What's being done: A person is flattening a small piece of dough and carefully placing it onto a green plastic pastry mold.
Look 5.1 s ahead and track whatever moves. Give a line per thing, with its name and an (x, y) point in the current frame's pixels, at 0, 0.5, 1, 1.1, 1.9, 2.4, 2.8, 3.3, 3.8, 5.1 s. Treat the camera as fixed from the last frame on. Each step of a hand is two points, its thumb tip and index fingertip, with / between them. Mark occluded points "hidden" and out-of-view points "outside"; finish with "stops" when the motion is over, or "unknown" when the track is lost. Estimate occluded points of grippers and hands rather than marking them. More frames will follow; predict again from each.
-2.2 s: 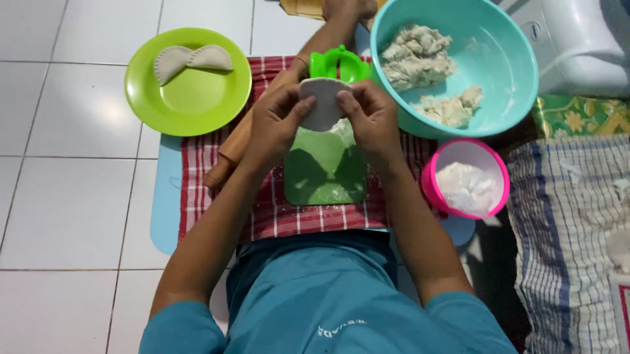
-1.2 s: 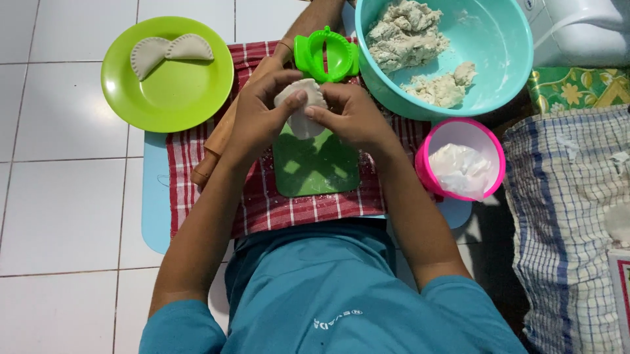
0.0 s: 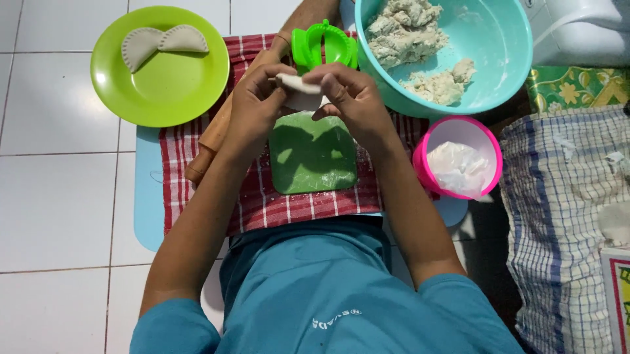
left hand: (292, 83)/(296, 73) (299, 85)/(299, 70) (297, 82)/(299, 70) (295, 80)/(297, 69) (298, 81)/(305, 83) (293, 77)/(304, 78) (300, 86)/(312, 83) (305, 84)/(307, 80) (293, 78)/(299, 72) (304, 82)/(304, 72)
right hand: (323, 79)/(305, 84) (315, 87)/(316, 68) (313, 90)/(315, 84) (309, 91)/(309, 85) (308, 101)/(298, 74) (305, 101)/(307, 92) (304, 101)/(306, 85) (306, 98)/(311, 81) (328, 88)/(314, 71) (305, 91)/(306, 87)

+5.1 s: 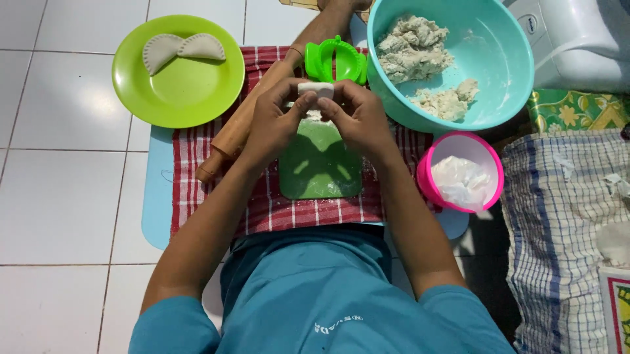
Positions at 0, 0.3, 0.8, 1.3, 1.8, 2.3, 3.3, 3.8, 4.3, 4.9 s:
left hand: (318, 91)/(318, 82) (317, 92)/(315, 91) (322, 91)/(319, 92) (314, 87)/(315, 95) (317, 94)/(315, 91) (316, 90)/(319, 85) (318, 96)/(315, 96) (316, 93)/(318, 90) (316, 94)/(315, 89) (307, 90)/(312, 94)
right hand: (318, 100)/(319, 96) (318, 96)/(317, 94) (321, 100)/(323, 103) (325, 97)/(323, 96) (323, 93)/(321, 95) (320, 101)/(324, 109) (320, 100)/(321, 100) stops

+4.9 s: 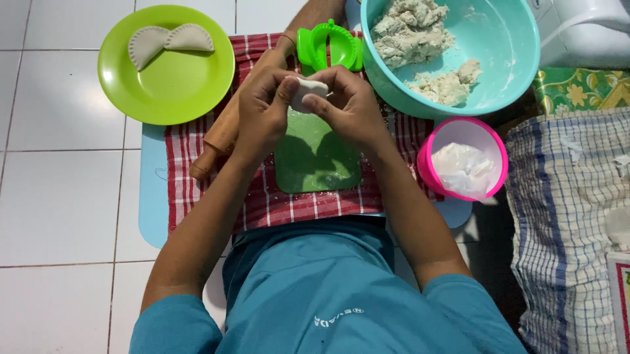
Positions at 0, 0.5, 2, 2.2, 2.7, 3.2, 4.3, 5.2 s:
small flat piece of white dough: (308, 94) (310, 90) (311, 89) (317, 82) (312, 84) (306, 90) (307, 87) (310, 97)
left hand: (296, 80)/(302, 83) (309, 85)/(307, 80) (306, 86)/(307, 81) (312, 87)/(311, 74) (319, 91)/(314, 83) (310, 89)/(309, 87) (300, 78)/(305, 84) (309, 85)/(308, 81)
right hand: (305, 101)/(307, 87) (316, 83)/(314, 82) (309, 96)/(310, 83) (319, 83)/(317, 84) (314, 94)/(314, 88) (317, 82)/(316, 84) (312, 88)/(313, 93) (310, 85)/(312, 83)

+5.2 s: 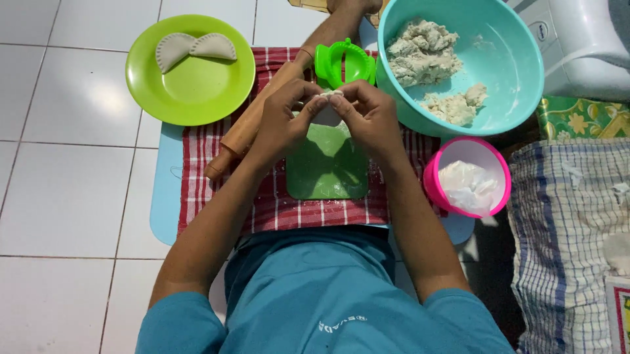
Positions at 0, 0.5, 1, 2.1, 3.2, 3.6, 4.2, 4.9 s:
small flat piece of white dough: (329, 107) (331, 106) (333, 103) (328, 105) (328, 99) (325, 96) (326, 95) (322, 100)
left hand: (329, 97)/(328, 93) (325, 97)/(327, 92) (327, 97)/(329, 93) (322, 93)/(322, 92) (329, 97)/(326, 95) (314, 87)/(316, 94) (318, 91)/(324, 89) (323, 94)/(323, 92)
right hand: (330, 96)/(331, 95) (341, 90)/(339, 92) (333, 96)/(336, 96) (326, 111)/(328, 106) (322, 105)/(327, 108) (329, 102)/(333, 114) (334, 95)/(340, 105) (324, 99)/(326, 103)

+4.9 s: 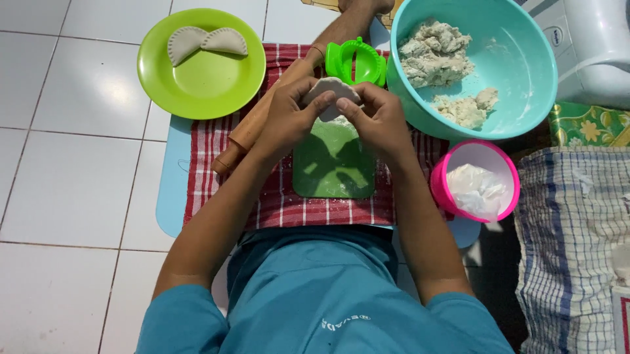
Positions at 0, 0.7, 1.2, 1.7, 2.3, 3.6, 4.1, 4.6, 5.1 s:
small flat piece of white dough: (333, 97) (334, 101) (342, 87) (344, 92) (342, 101) (340, 105) (343, 98) (344, 102) (342, 92)
left hand: (334, 91)/(334, 89) (341, 96)/(340, 96) (338, 96)/(331, 68) (336, 96)/(325, 65) (344, 97)/(344, 89) (344, 102)/(343, 88) (339, 96)/(340, 87) (342, 98)/(342, 96) (339, 97)/(343, 93)
right hand: (335, 97)/(337, 100) (342, 95)/(344, 100) (346, 97)/(348, 100) (347, 92)/(348, 98) (344, 91)/(346, 89) (350, 89)/(347, 90) (354, 91)/(354, 93) (349, 98)/(347, 99) (349, 97)/(345, 93)

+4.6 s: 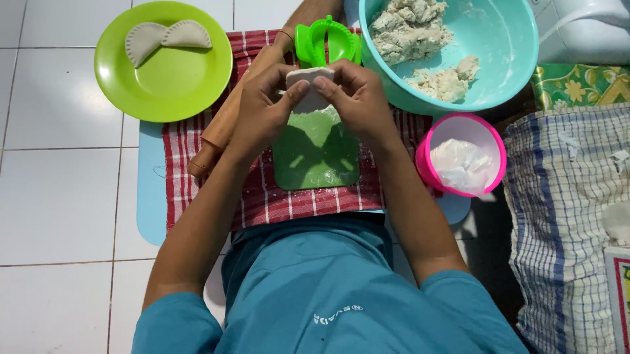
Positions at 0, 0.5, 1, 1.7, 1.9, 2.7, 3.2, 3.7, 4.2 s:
small flat piece of white dough: (311, 88) (309, 77) (300, 77) (300, 68) (301, 66) (305, 80) (309, 88) stops
left hand: (308, 83)/(309, 81) (306, 83)/(310, 77) (303, 78)/(308, 72) (305, 81)/(301, 59) (311, 83)/(303, 54) (308, 85)/(309, 74) (309, 86)/(308, 75) (300, 79)/(305, 65) (302, 82)/(304, 71)
right hand: (316, 82)/(315, 84) (316, 82)/(312, 78) (308, 91)/(317, 97) (310, 86)/(312, 92) (310, 86)/(316, 93) (317, 79)/(317, 82) stops

